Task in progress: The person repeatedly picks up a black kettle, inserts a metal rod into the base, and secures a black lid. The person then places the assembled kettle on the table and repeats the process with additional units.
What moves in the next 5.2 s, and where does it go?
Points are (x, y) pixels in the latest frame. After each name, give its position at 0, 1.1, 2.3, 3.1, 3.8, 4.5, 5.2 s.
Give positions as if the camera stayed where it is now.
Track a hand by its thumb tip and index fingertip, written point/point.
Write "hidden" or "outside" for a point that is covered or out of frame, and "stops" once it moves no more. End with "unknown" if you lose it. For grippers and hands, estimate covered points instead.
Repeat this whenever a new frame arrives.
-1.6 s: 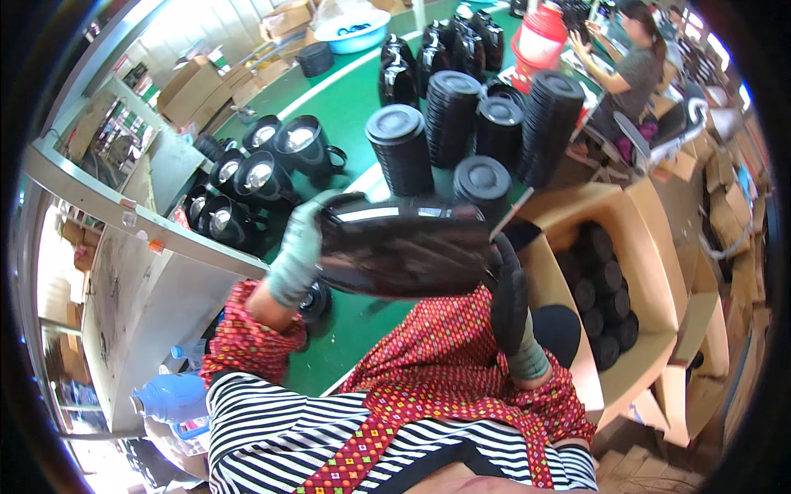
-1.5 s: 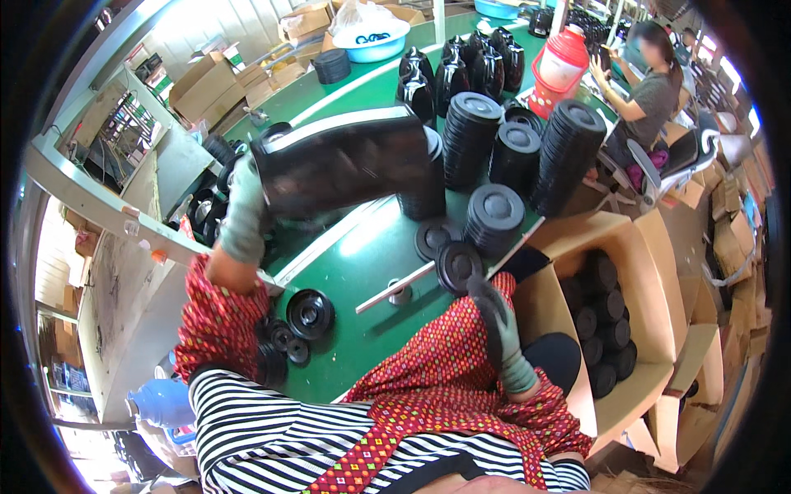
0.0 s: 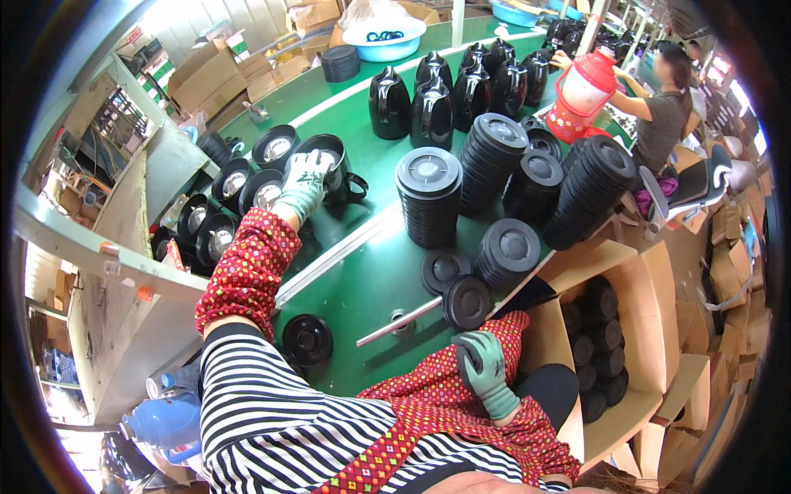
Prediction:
glossy black kettle: (325, 173) (459, 403) (470, 387) (510, 408) (512, 400) (505, 397) (498, 407)
round black lid: (468, 301) (468, 301) (532, 396) (566, 430) (563, 424) (554, 417) (531, 368)
left hand: (323, 194)/(328, 164) (448, 388)/(477, 372) (445, 389)/(472, 380) (473, 392)/(492, 356) (474, 376)/(490, 338) (485, 393)/(509, 376) (381, 328)/(383, 284)
right hand: (458, 353)/(459, 340) (528, 412)/(500, 377) (514, 432)/(549, 363) (583, 436)/(575, 380) (577, 438)/(589, 385) (564, 427)/(583, 390) (526, 361)/(517, 353)

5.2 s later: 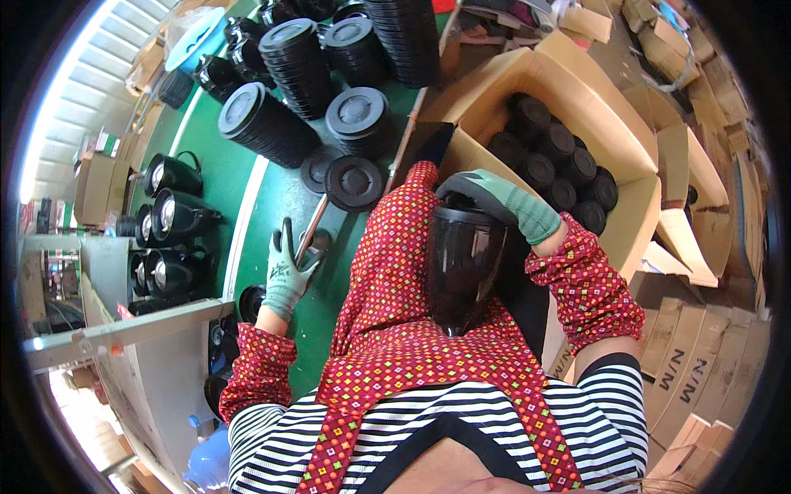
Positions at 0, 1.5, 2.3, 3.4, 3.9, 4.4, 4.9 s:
glossy black kettle: (463, 266) hidden hidden (470, 245) (415, 199) (151, 174) (225, 85)
metal T-handle wrench: (311, 232) (469, 206) (481, 215) (327, 221) (306, 263) (309, 274) (309, 274)
round black lid: (473, 207) hidden hidden (482, 211) (461, 127) (207, 159) hidden
left hand: (314, 259)/(287, 220) (546, 239)/(555, 204) (470, 227)/(470, 157) (311, 240)/(310, 238) (335, 296)/(287, 252) (174, 212)/(182, 203) (246, 92)/(238, 105)
right hand: (456, 201)/(442, 199) (466, 213)/(453, 185) (478, 223)/(468, 178) (483, 257)/(486, 199) (477, 132)/(465, 123) (352, 215)/(345, 201) (374, 229)/(363, 214)

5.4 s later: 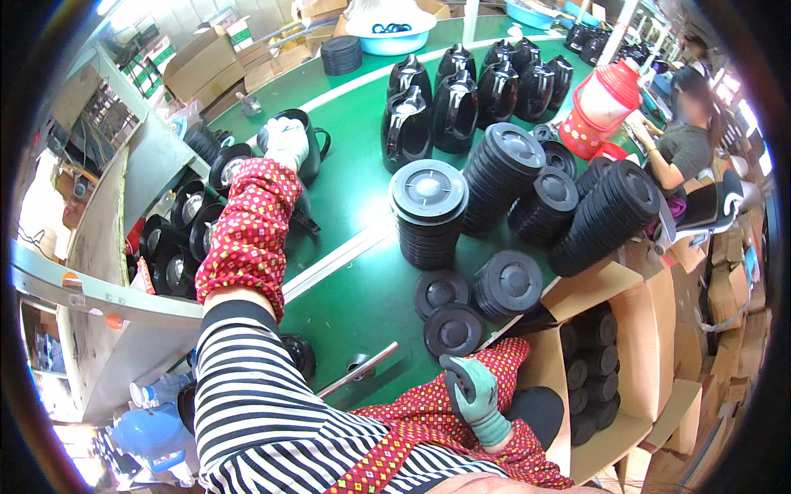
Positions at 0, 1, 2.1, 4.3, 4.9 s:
glossy black kettle: (298, 146) (421, 433) (367, 408) (482, 462) (500, 488)
round black lid: (454, 332) hidden (444, 322) (518, 446) (526, 480)
left hand: (294, 135)/(288, 129) (369, 438)/(404, 424) (331, 374)/(364, 360) (442, 411)/(456, 389) (447, 424)/(460, 393)
right hand: (447, 378)/(446, 360) (440, 395)/(440, 344) (428, 344)/(440, 296) (537, 438)/(534, 407) outside/(570, 446)

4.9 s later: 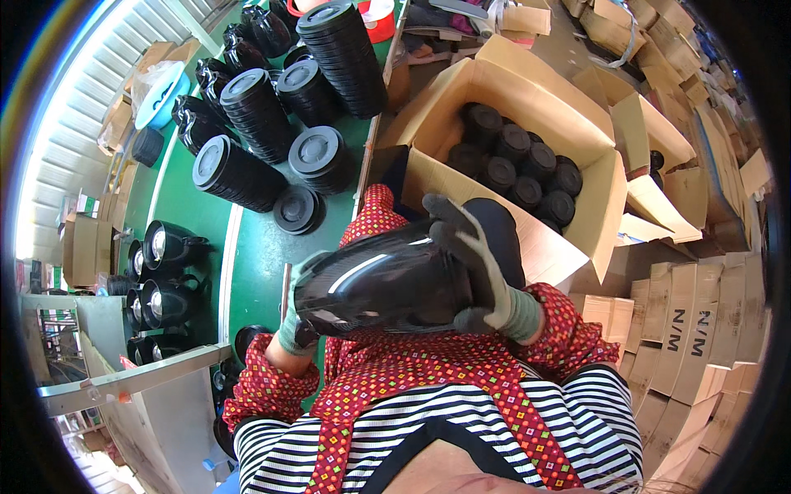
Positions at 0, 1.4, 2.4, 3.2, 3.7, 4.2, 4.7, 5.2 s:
glossy black kettle: (386, 283) (436, 275) hidden hidden hidden (418, 240) stops
metal T-handle wrench: hidden (291, 289) (440, 203) (417, 207) (428, 209) (427, 211) (410, 212) (379, 171)
round black lid: (463, 269) (439, 219) hidden hidden hidden hidden (411, 241) (411, 241)
left hand: (333, 275)/(335, 248) (322, 317)/(290, 277) (434, 217)/(448, 165) (504, 235)/(504, 207) (433, 188)/(437, 186) (426, 203)/(410, 168) (391, 215)/(412, 178) (354, 206)/(355, 173)
right hand: (460, 263)/(437, 197) (430, 221)/(414, 219) (418, 184)/(402, 174) (408, 194)/(392, 189) (435, 231)/(411, 196) (410, 218)/(398, 186) (418, 228)/(432, 194) (433, 223)/(432, 155)

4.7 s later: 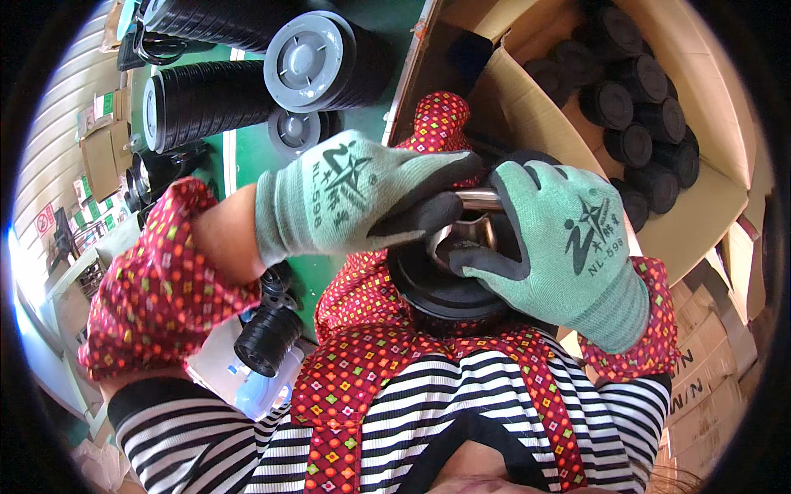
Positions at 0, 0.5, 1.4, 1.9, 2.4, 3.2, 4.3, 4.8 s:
glossy black kettle: (451, 296) (451, 296) (156, 225) (144, 42) (160, 27) stops
glossy black kettle: (167, 167) (167, 167) (167, 167) (167, 167) (167, 167) (197, 198) (317, 224) (301, 286)
metal T-handle wrench: (463, 207) (427, 112) (299, 194) stops
round black lid: (445, 274) (445, 274) (188, 193) hidden hidden hidden hidden hidden
round black lid: (304, 61) (304, 61) (304, 61) (304, 61) (304, 61) (304, 61) (340, 26) (331, 324)
left hand: (428, 212)/(487, 149) (371, 163)/(378, 109) (191, 290)/(190, 256) (149, 40)/(157, 40) (171, 63)/(140, 79) (223, 255)/(202, 252) (286, 211)/(317, 179) (323, 208)/(370, 184)
right hand: (464, 249)/(511, 187) (485, 282)/(542, 169) (264, 137)/(260, 128) (368, 195)/(350, 171) (371, 187)/(357, 167) (180, 228)/(211, 140) (354, 55)/(319, 2) (356, 348)/(331, 228)

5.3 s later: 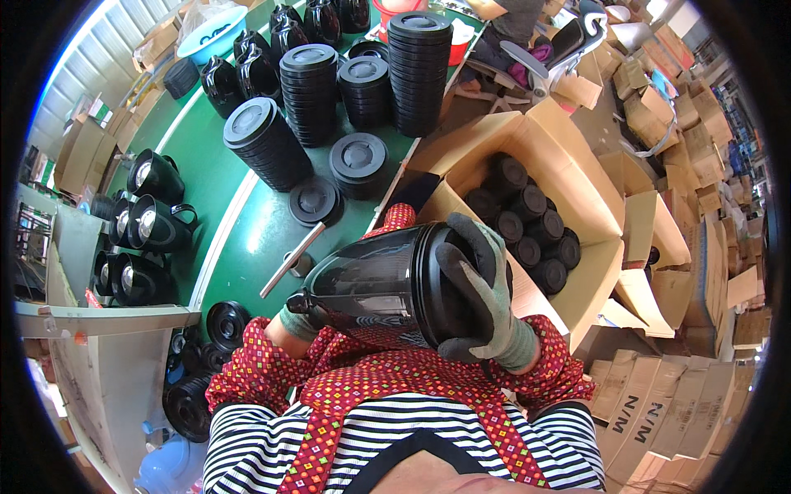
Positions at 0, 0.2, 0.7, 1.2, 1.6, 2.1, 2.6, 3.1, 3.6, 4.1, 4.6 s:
glossy black kettle: (377, 288) (393, 264) (404, 290) (419, 308) (402, 298) (456, 285) (424, 312) (460, 263) stops
metal T-handle wrench: (294, 259) (294, 259) (294, 259) (294, 259) (294, 259) (294, 259) (297, 250) (431, 214) (456, 220) (448, 224) (444, 232)
round black lid: (447, 291) (479, 258) (484, 281) (498, 304) (481, 308) (517, 254) (432, 265) (457, 245) stops
left hand: (379, 293)/(397, 269) (354, 266)/(342, 233) (350, 287)/(345, 248) (361, 282)/(348, 243) (400, 308)/(411, 256) (401, 307)/(397, 263) (281, 279)/(277, 242) (394, 266)/(417, 204) (511, 281)/(518, 251) (453, 216)/(448, 209) (415, 244)/(430, 218)
right hand: (430, 346)/(445, 243) (471, 256)/(453, 216) (468, 254)/(441, 222) (484, 265)/(463, 230) (457, 365)/(482, 262) (501, 240)/(481, 228) (425, 248)/(422, 247) (440, 210)/(427, 181) (433, 240)/(426, 220) (458, 274)/(450, 230) (469, 273)/(461, 216)

